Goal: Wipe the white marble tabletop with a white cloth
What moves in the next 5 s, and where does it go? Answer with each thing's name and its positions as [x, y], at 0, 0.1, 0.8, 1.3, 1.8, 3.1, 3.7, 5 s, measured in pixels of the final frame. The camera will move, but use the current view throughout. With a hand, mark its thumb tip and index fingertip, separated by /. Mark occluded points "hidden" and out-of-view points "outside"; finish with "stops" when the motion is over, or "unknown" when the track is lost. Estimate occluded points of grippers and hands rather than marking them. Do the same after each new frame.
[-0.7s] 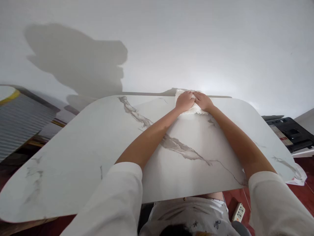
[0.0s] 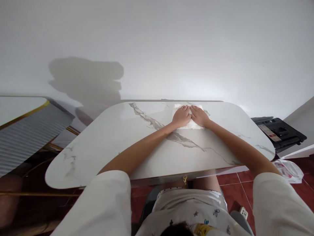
white cloth with scalloped edge: [189, 117] [189, 123] [208, 150] [201, 116] [196, 106] [224, 149] [210, 110] [228, 154]
left hand: [189, 113]/[190, 107] [189, 119]/[189, 111] [209, 145]/[205, 131] [201, 111]/[201, 106] [199, 102]/[199, 100] [226, 142]/[221, 129] [210, 104]/[212, 103] [228, 148]/[225, 134]
right hand: [191, 114]/[189, 107] [191, 119]/[188, 111] [210, 143]/[204, 131] [202, 111]/[199, 106] [200, 102]/[197, 99] [226, 142]/[220, 129] [211, 104]/[209, 100] [231, 146]/[224, 133]

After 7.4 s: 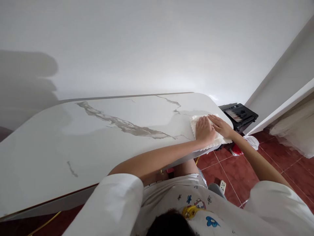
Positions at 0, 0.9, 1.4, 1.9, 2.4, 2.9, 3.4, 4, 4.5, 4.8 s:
white cloth with scalloped edge: [210, 132] [197, 102] [199, 103] [211, 121] [185, 144] [51, 189] [13, 158] [77, 108] [48, 130] [14, 172]
left hand: [211, 126]/[206, 117] [199, 96]/[196, 92] [202, 98]/[199, 94] [213, 116]/[211, 109] [186, 140]/[185, 128] [46, 184]/[65, 156] outside/[16, 134] [66, 102]/[78, 97] [38, 125]/[53, 113] [1, 165]/[24, 143]
right hand: [211, 125]/[206, 116] [198, 96]/[196, 93] [201, 98]/[199, 95] [214, 116]/[210, 109] [186, 139]/[182, 126] [53, 178]/[57, 157] outside/[15, 133] [69, 102]/[77, 97] [36, 127]/[53, 113] outside/[18, 143]

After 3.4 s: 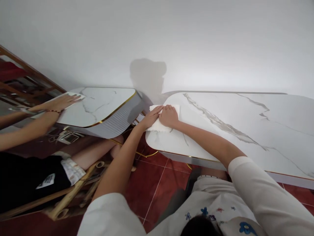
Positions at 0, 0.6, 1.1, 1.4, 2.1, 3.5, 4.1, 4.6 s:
white cloth with scalloped edge: [162, 119] [182, 97] [173, 108] [164, 127] [189, 119] [184, 113] [194, 141] [206, 118]
left hand: [160, 113]/[164, 107] [180, 92]/[183, 89] [171, 104]/[175, 98] [162, 121]/[167, 113] [186, 114]/[190, 106] [182, 108]/[185, 102] [193, 134]/[197, 123] [205, 112]/[207, 105]
right hand: [161, 113]/[165, 106] [181, 92]/[184, 89] [171, 105]/[176, 98] [162, 122]/[167, 112] [188, 115]/[190, 107] [183, 109]/[186, 101] [196, 135]/[196, 123] [207, 113]/[205, 106]

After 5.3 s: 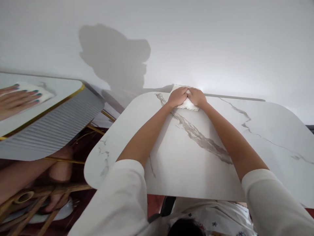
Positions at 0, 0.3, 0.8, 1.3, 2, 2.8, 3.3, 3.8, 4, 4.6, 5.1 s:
white cloth with scalloped edge: [185, 98] [188, 100] [183, 128] [199, 169] [206, 112] [203, 104] [203, 144] [236, 173] [235, 145] [219, 102] [218, 105]
left hand: [186, 94]/[190, 91] [186, 96]/[189, 92] [180, 125]/[185, 114] [198, 164]/[199, 144] [205, 106]/[207, 99] [204, 100]/[206, 96] [203, 139]/[204, 125] [237, 164]/[235, 143] [238, 138]/[239, 128] [221, 95]/[223, 96] [222, 99]/[223, 99]
right hand: [189, 93]/[187, 92] [189, 97]/[189, 91] [183, 125]/[183, 113] [201, 166]/[195, 144] [208, 108]/[205, 99] [206, 101]/[204, 94] [207, 141]/[204, 126] [242, 166]/[235, 146] [241, 142]/[236, 126] [222, 97]/[219, 94] [223, 102]/[220, 97]

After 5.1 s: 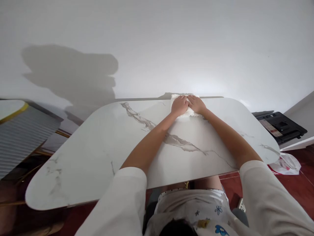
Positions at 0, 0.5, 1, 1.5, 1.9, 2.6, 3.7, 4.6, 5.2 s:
white cloth with scalloped edge: [184, 106] [189, 139] [212, 159] [207, 122] [199, 104] [201, 114] [224, 132] [205, 104] [210, 129]
left hand: [186, 100]/[188, 100] [187, 133]/[190, 122] [212, 150]/[211, 134] [208, 114]/[209, 110] [200, 99]/[202, 97] [201, 110]/[203, 105] [226, 127]/[222, 117] [210, 100]/[209, 96] [213, 125]/[212, 116]
right hand: [188, 102]/[186, 98] [191, 135]/[188, 123] [213, 150]/[208, 135] [208, 116]/[205, 109] [203, 99]/[199, 97] [203, 110]/[200, 104] [225, 126]/[220, 117] [210, 100]/[206, 95] [213, 124]/[209, 115]

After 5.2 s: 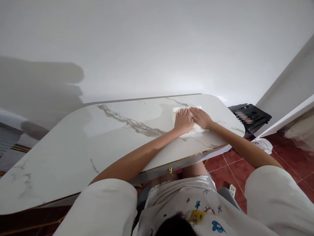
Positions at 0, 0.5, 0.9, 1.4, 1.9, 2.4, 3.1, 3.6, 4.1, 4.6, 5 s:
white cloth with scalloped edge: [189, 121] [208, 141] [209, 123] [195, 102] [193, 102] [201, 127] [227, 124] [207, 102] [202, 100] [216, 115] [194, 138]
left hand: [191, 117]/[190, 109] [209, 135]/[206, 124] [213, 118]/[209, 110] [197, 98]/[196, 93] [197, 98]/[196, 95] [203, 123]/[201, 114] [230, 119]/[225, 112] [210, 97]/[209, 95] [206, 96]/[205, 94] [220, 112]/[219, 106] [193, 137]/[193, 125]
right hand: [192, 116]/[188, 109] [209, 134]/[203, 123] [212, 117]/[207, 110] [197, 98]/[195, 94] [197, 98]/[195, 94] [202, 122]/[198, 113] [228, 119]/[223, 112] [210, 98]/[206, 94] [205, 95]/[202, 92] [220, 111]/[216, 106] [194, 135]/[191, 124]

